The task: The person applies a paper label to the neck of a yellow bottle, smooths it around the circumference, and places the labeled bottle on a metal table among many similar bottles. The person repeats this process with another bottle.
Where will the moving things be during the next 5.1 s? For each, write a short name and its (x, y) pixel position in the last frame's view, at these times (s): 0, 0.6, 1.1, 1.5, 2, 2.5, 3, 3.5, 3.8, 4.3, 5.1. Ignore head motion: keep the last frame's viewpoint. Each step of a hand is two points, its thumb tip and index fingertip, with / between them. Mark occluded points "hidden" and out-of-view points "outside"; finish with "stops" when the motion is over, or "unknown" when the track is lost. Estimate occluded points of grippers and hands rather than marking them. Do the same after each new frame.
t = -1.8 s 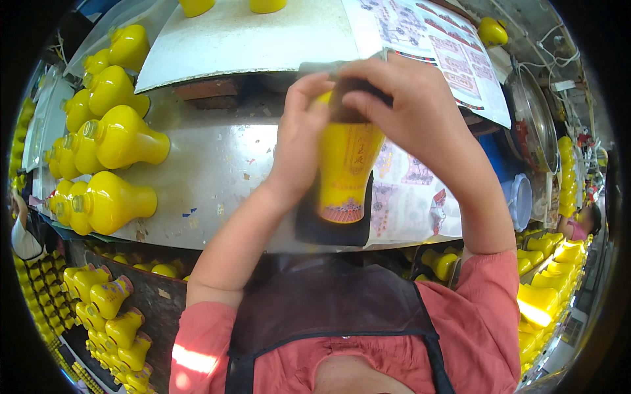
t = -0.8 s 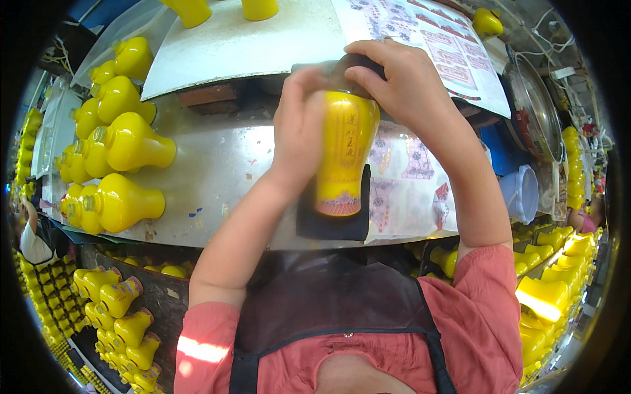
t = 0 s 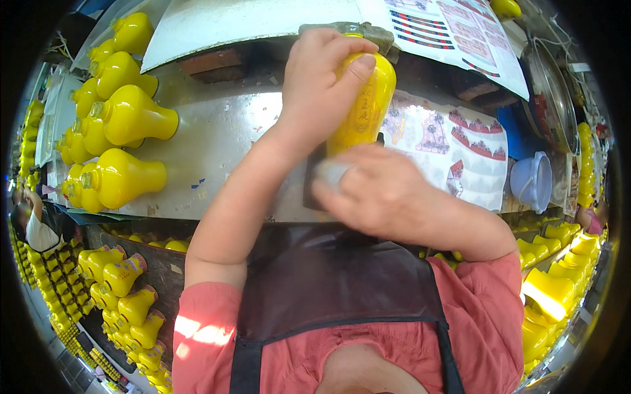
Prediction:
yellow vase-shaped bottle: (357, 106) (357, 106) (352, 107) (354, 106) (356, 105) (354, 105) (347, 102) stops
dark brown scraper: (370, 113) (367, 169) (400, 59) (391, 60) (387, 50) (372, 35) (385, 120) (378, 98) (422, 156) hidden hidden
purple flower decal: (398, 181) (398, 181) (398, 181) (398, 181) (398, 181) (398, 181) (398, 181) (398, 181) (398, 181) (392, 173) (417, 194)
left hand: (365, 61)/(367, 52) (355, 79)/(354, 52) (368, 116)/(333, 45) (363, 109)/(333, 47) (371, 116)/(327, 44) (362, 115)/(311, 53) (341, 134)/(312, 86) (350, 167)/(320, 104) (346, 167)/(319, 105) (349, 165)/(315, 104) (345, 165)/(328, 108)
right hand: (343, 188)/(340, 182) (379, 172)/(384, 168) (395, 62)/(402, 43) (381, 59)/(395, 40) (377, 43)/(382, 23) (370, 41)/(373, 29) (385, 122)/(398, 106) (380, 114)/(379, 107) (423, 149)/(416, 143) (397, 209)/(396, 190) (410, 221)/(412, 198)

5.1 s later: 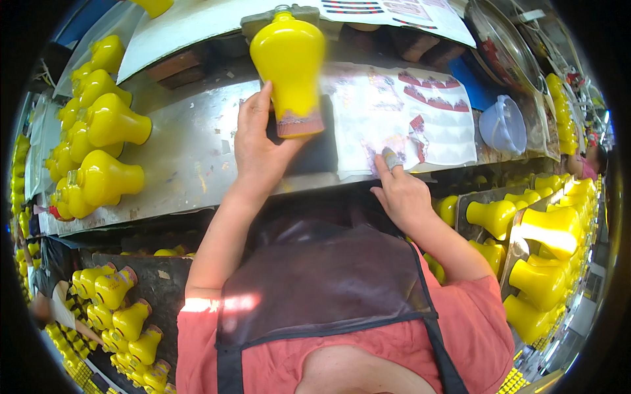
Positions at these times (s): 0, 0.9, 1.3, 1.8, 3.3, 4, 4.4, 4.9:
dark brown scraper: hidden (378, 73) (368, 103) (358, 130) (352, 130) (354, 130) (343, 126) (349, 116)
purple flower decal: (383, 155) (314, 2) (291, 59) (300, 72) (298, 72) (292, 74) stops
left hand: (302, 134)/(273, 82) (276, 65)/(261, 49) (291, 50)/(263, 33) (294, 90)/(250, 50) (276, 93)/(253, 63) (283, 96)/(256, 63) (283, 93)/(245, 47) (296, 94)/(261, 42)
right hand: (384, 187)/(380, 162) (349, 26)/(325, 8) (337, 99)/(294, 91) (338, 113)/(334, 93) (320, 90)/(333, 53) (325, 85)/(329, 56) (323, 73)/(331, 45) (321, 62)/(334, 34)

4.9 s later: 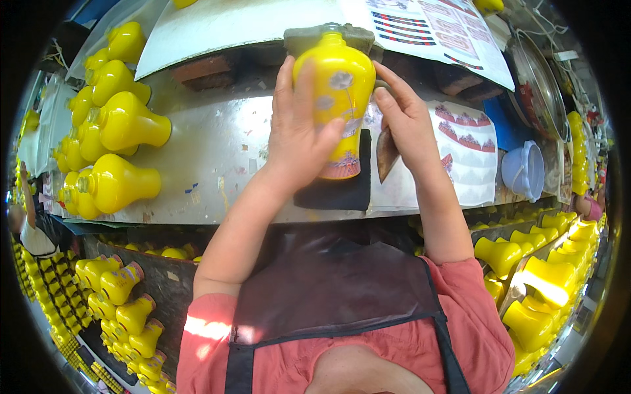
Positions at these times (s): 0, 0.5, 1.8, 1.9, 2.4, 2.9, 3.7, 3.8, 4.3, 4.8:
dark brown scraper: (386, 155) (373, 176) (369, 180) (369, 180) (371, 178) (371, 177) (372, 152) (372, 152) (382, 144) (378, 141)
purple flower decal: (335, 102) (334, 101) (340, 105) (340, 105) (342, 105) (342, 103) (347, 105) stops
left hand: (335, 123)/(306, 61) (336, 123)/(290, 62) (326, 127)/(289, 76) (318, 124)/(287, 76) (313, 129)/(292, 81) (310, 129)/(293, 77) (345, 119)/(321, 64) (344, 119)/(320, 63) (349, 120)/(327, 63) (351, 121)/(318, 63)
right hand: (368, 94)/(382, 60) (359, 126)/(369, 85) (352, 126)/(372, 82) (353, 127)/(371, 85) (356, 126)/(372, 84) (356, 124)/(369, 85) (353, 101)/(373, 59) (354, 102)/(373, 61) (355, 89)/(367, 59) (348, 85)/(366, 60)

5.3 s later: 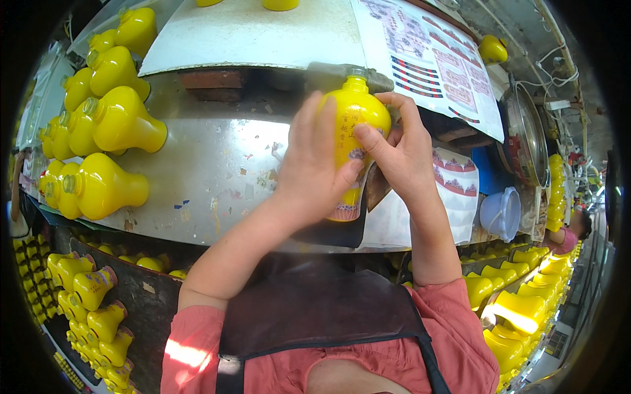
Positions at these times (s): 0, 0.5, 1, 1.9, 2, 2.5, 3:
dark brown scraper: (378, 185) (362, 122) (344, 224) (368, 214) (371, 215) (368, 205) (384, 202)
left hand: (353, 163)/(329, 100) (351, 161)/(318, 95) (331, 120)/(315, 90) (332, 154)/(300, 102) (332, 155)/(301, 103) (351, 159)/(336, 103) (349, 162)/(298, 94)
right hand: (361, 130)/(379, 104) (375, 118)/(369, 94) (362, 230)/(359, 224) (345, 167)/(374, 122) (348, 169)/(373, 121) (361, 150)/(378, 110) (367, 151)/(382, 110)

